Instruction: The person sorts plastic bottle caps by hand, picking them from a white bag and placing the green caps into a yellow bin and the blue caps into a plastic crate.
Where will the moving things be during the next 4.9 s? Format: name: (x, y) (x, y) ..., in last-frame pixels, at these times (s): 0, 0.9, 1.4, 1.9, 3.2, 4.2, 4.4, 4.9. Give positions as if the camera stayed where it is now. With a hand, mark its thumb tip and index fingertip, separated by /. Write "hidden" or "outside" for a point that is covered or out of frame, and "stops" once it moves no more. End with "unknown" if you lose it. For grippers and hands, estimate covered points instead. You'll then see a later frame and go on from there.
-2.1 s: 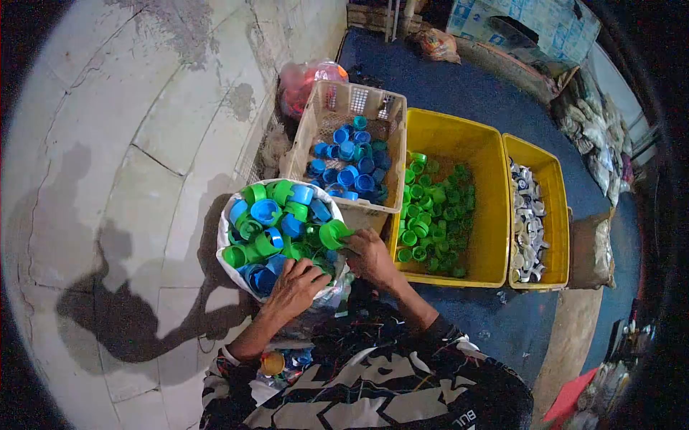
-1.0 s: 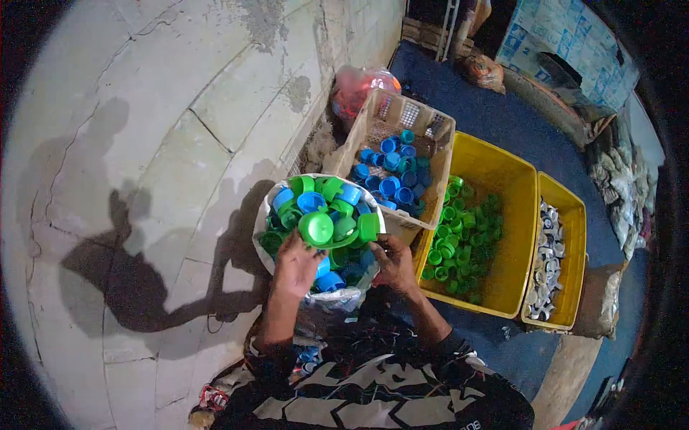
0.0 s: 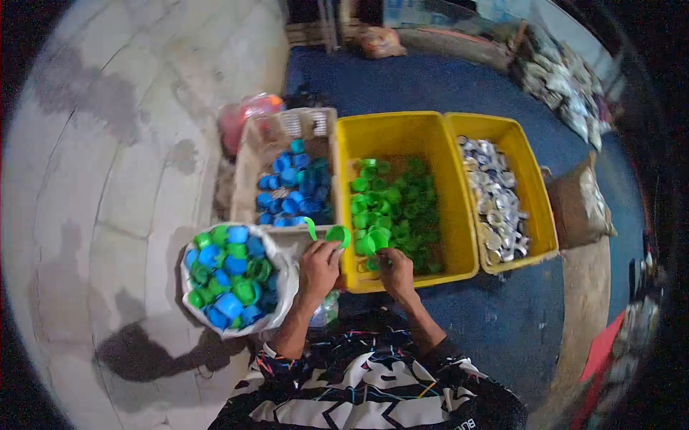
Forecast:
blue plastic cap: (228, 306) (228, 306) (223, 306) (207, 293) (264, 227) (262, 153) hidden hidden
blue plastic cap with tab: hidden hidden hidden hidden (322, 227) (320, 164) (301, 151) hidden
left hand: (340, 251)/(337, 244) (353, 251)/(342, 242) (231, 310)/(216, 312) (208, 304)/(202, 300) (261, 247)/(259, 244) (269, 162)/(261, 160) (253, 159)/(247, 160) (200, 269)/(195, 264)
right hand: (381, 257)/(382, 253) (386, 235)/(384, 228) (284, 284)/(279, 276) (261, 292)/(257, 276) (338, 226)/(321, 221) (332, 164)/(321, 166) (322, 167)/(318, 166) (322, 230)/(318, 229)

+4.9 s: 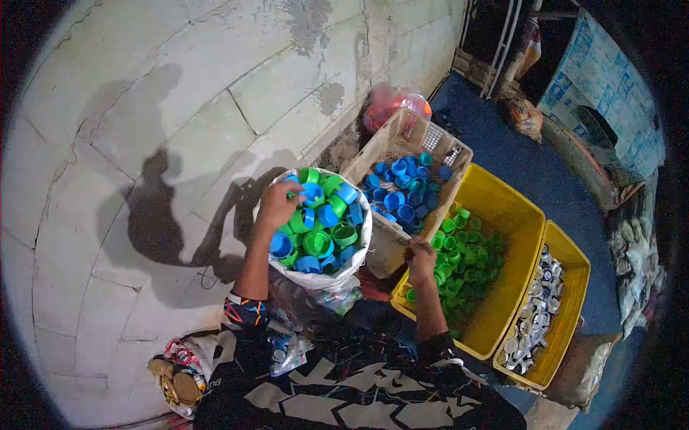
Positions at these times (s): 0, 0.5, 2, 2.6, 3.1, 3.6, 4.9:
left hand: (303, 198)/(301, 191) (306, 248)/(318, 238) (399, 242)/(404, 236) (479, 278)/(485, 270) (376, 255)/(383, 250) (292, 227)/(302, 214) (275, 222)/(266, 200)
right hand: (412, 241)/(410, 238) (354, 246)/(346, 234) (421, 279)/(419, 268) (498, 291)/(504, 278) (440, 291)/(441, 283) (355, 283)/(357, 276) (273, 205)/(281, 187)

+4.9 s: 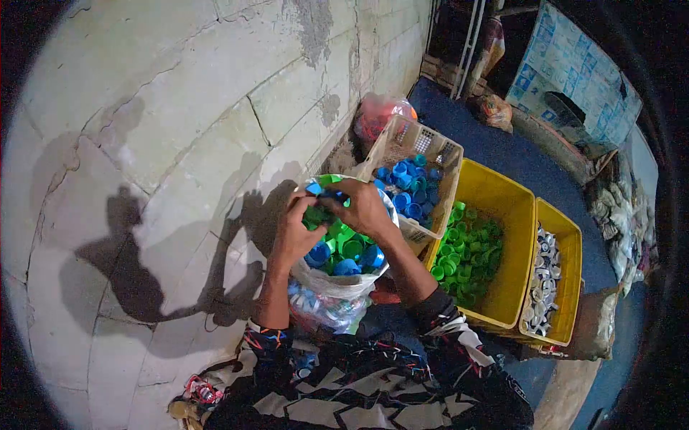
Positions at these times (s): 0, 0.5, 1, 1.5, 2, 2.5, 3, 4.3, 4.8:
dark blue plastic cap: (332, 196) (371, 199) hidden hidden hidden hidden hidden hidden hidden
green plastic cap: (315, 217) (312, 222) (309, 213) (312, 209) (309, 207) (421, 248) (491, 249) hidden hidden
green plastic cap: (352, 248) (352, 248) (332, 241) (361, 235) (383, 233) (439, 259) (499, 269) hidden hidden
green plastic cap: hidden hidden hidden hidden hidden hidden hidden (335, 223) (318, 215)
left hand: (324, 224)/(314, 202) (316, 235)/(303, 220) (307, 223)/(295, 213) (309, 216)/(300, 211) (300, 207)/(299, 205) (414, 250)/(412, 246) (487, 261)/(488, 244) (326, 235)/(329, 228) (319, 231)/(314, 224)
right hand: (326, 206)/(329, 187) (365, 204)/(367, 195) (344, 250)/(345, 211) (367, 235)/(364, 225) (381, 231)/(378, 224) (444, 262)/(444, 256) (499, 284)/(498, 282) (391, 271)/(389, 260) (357, 255)/(353, 250)

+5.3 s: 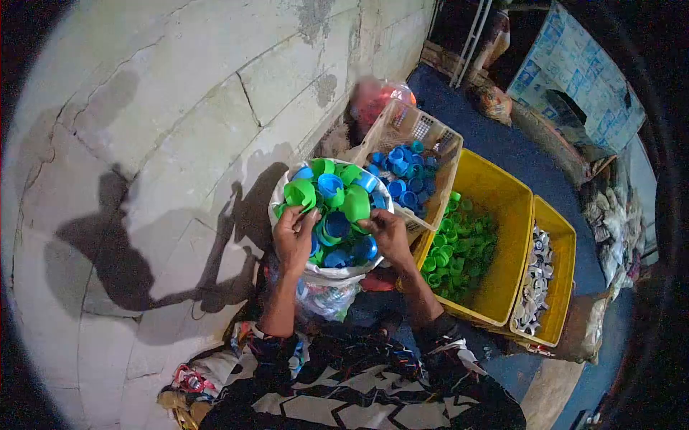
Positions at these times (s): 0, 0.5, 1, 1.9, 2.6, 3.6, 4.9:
green plastic cap: (299, 195) (312, 183) (301, 175) (481, 245) hidden hidden hidden
green plastic cap: (356, 204) (370, 202) (389, 192) (501, 267) hidden hidden hidden
light blue plastic cap: (337, 225) (342, 212) (328, 203) (344, 238) stops
left hand: (314, 211)/(310, 207) (359, 224)/(330, 189) (340, 210)/(310, 181) (480, 257)/(476, 253) (451, 253)/(441, 254) (315, 254)/(309, 247) (397, 152)/(398, 138)
right hand: (360, 224)/(362, 220) (376, 217)/(373, 216) (394, 207)/(393, 204) (493, 283)/(494, 272) (464, 263)/(465, 256) (364, 249)/(374, 234) (444, 180)/(449, 168)

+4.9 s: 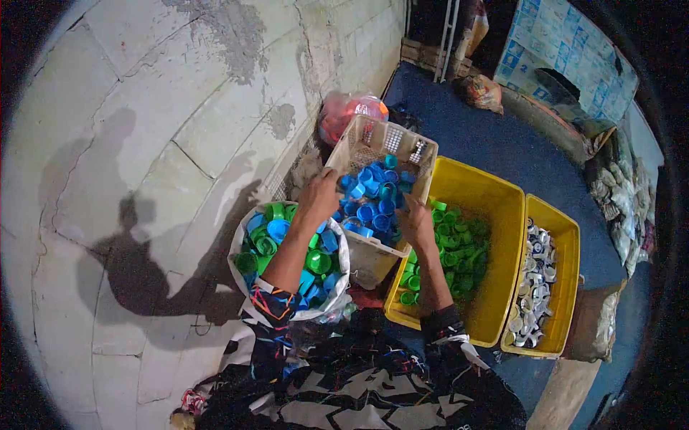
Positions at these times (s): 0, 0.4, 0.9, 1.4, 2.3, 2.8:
green plastic cap: (245, 263) (245, 263) (245, 263) (245, 262) (243, 252) (361, 267)
green plastic cap with strip: hidden hidden hidden (293, 267) (294, 265) (391, 267)
left hand: (338, 190)/(336, 175) (284, 224)/(280, 222) (267, 269)/(263, 261) (238, 266)/(232, 259) (243, 256)/(241, 254) (360, 285)/(358, 278)
right hand: (400, 208)/(405, 193) (386, 243)/(391, 229) (359, 263)/(360, 250) (286, 276)/(299, 266) (303, 274)/(307, 272) (392, 286)/(392, 277)

